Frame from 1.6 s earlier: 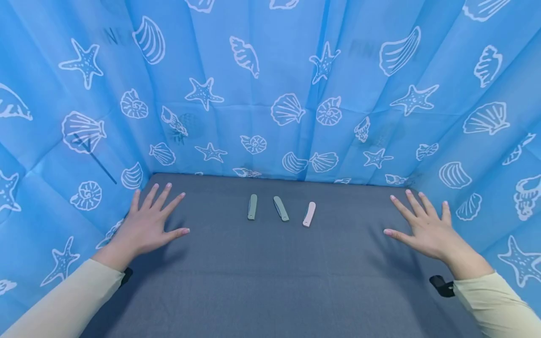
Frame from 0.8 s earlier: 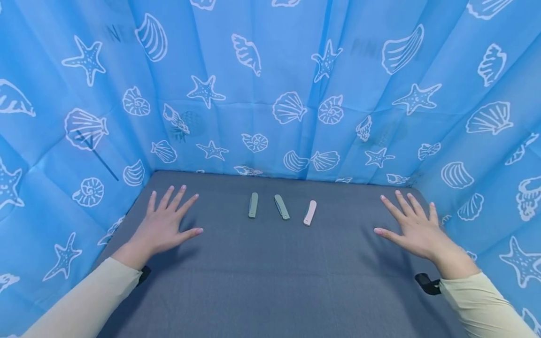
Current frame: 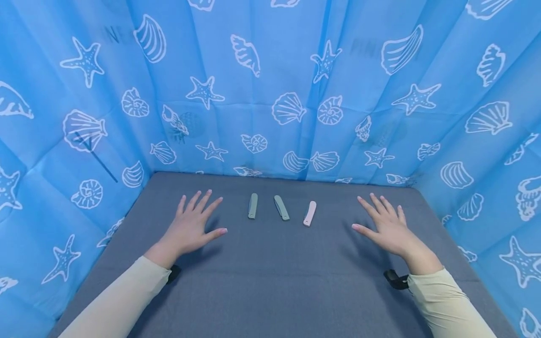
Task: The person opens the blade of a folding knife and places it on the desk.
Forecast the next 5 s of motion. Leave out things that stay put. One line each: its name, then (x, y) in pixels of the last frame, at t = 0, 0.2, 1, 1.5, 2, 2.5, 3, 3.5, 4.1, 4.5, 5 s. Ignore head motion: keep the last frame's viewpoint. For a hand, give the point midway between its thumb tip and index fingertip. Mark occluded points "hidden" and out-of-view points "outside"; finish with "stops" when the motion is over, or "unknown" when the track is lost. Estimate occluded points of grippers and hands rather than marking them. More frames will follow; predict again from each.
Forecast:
pink folding knife: (310, 213) (310, 213) (310, 213) (310, 213) (310, 213) (310, 215) (310, 217) (315, 220) (316, 223) (317, 225) (315, 229)
left hand: (229, 214) (237, 213) (260, 208) (273, 208) (283, 208) (296, 211) (304, 213) (310, 212) (317, 214) (319, 218) (317, 226)
right hand: (361, 212) (355, 210) (334, 202) (323, 202) (318, 200) (317, 203) (316, 210) (319, 213) (320, 212) (321, 211) (319, 215)

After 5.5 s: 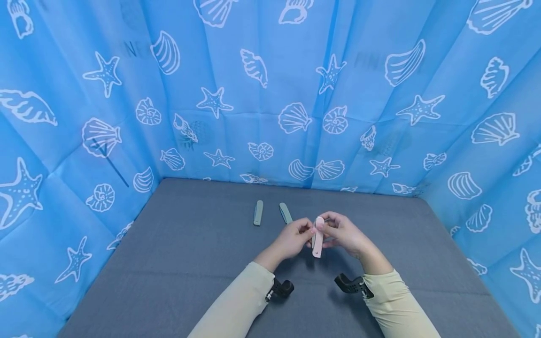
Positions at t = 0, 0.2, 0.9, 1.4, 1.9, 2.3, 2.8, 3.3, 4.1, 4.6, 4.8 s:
pink folding knife: (319, 238) (320, 236) (322, 230) (320, 225) (323, 229) (318, 236) (317, 236) (318, 219) (317, 209) stops
left hand: (321, 232) (320, 232) (311, 222) (299, 214) (302, 222) (299, 228) (293, 228) (290, 215) (290, 207) stops
right hand: (322, 224) (324, 223) (333, 219) (337, 221) (336, 220) (332, 227) (332, 227) (336, 215) (337, 207) (338, 209) (339, 213)

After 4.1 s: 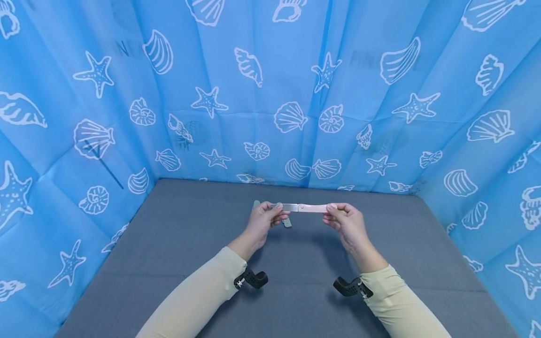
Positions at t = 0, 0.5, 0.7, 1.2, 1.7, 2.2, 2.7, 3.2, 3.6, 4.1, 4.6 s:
pink folding knife: (314, 208) (314, 209) (315, 212) (321, 219) (332, 224) (339, 238) (340, 244) (339, 244) (340, 245) (345, 247) (345, 247)
left hand: (286, 207) (287, 208) (287, 210) (290, 217) (291, 218) (287, 212) (288, 210) (288, 210) (289, 219) (287, 222) (292, 220)
right hand: (333, 206) (335, 209) (335, 212) (341, 220) (353, 226) (359, 238) (358, 245) (358, 245) (362, 246) (359, 236) (335, 223)

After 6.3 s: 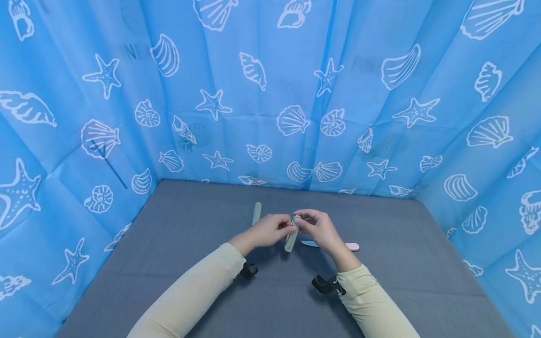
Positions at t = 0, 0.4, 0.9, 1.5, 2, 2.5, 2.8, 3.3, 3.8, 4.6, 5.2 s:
green folding knife: (292, 236) (293, 236) (293, 235) (294, 226) (295, 231) (295, 226) (297, 215) (297, 210) (298, 215) (298, 231) (298, 239)
left hand: (297, 231) (295, 231) (286, 227) (274, 218) (273, 224) (270, 220) (269, 212) (268, 208) (268, 214) (270, 229) (268, 236)
right hand: (300, 218) (302, 220) (308, 219) (314, 220) (314, 221) (315, 217) (317, 210) (318, 208) (318, 214) (318, 232) (319, 241)

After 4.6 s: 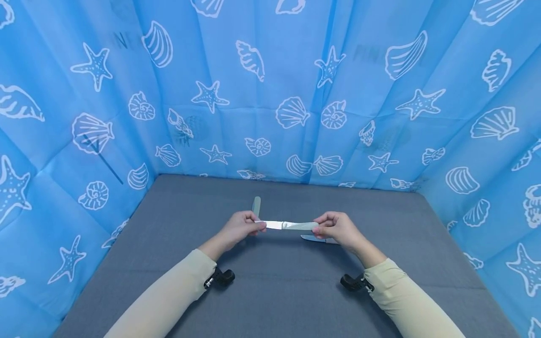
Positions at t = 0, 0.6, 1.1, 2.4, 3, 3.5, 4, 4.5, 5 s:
green folding knife: (298, 226) (298, 234) (297, 245) stops
green folding knife: (256, 207) (256, 207) (256, 207) (257, 210) (258, 214) (263, 218) (271, 220) (275, 225) (276, 233)
left hand: (269, 225) (267, 232) (262, 218) (260, 211) (263, 215) (269, 216) (279, 217) (283, 221) (282, 228)
right hand: (319, 227) (319, 236) (318, 245) (323, 242) (314, 228) (301, 215) (293, 205) (287, 208) (284, 214)

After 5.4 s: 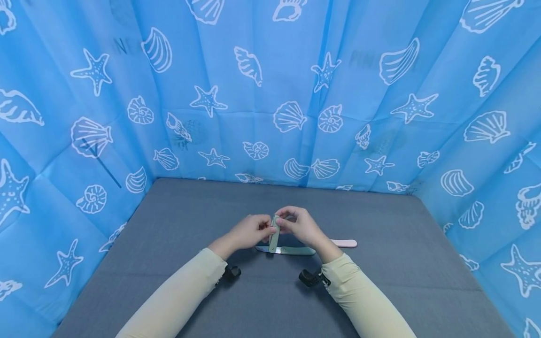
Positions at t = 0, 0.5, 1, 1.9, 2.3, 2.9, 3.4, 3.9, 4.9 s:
green folding knife: (275, 236) (277, 231) (283, 222) (283, 224) (283, 219) (284, 205) (280, 213) (274, 222) (266, 236)
left hand: (278, 231) (272, 227) (261, 218) (258, 221) (254, 216) (254, 208) (251, 213) (244, 220) (237, 237)
right hand: (281, 219) (288, 214) (300, 212) (300, 215) (302, 213) (305, 204) (300, 213) (293, 222) (286, 237)

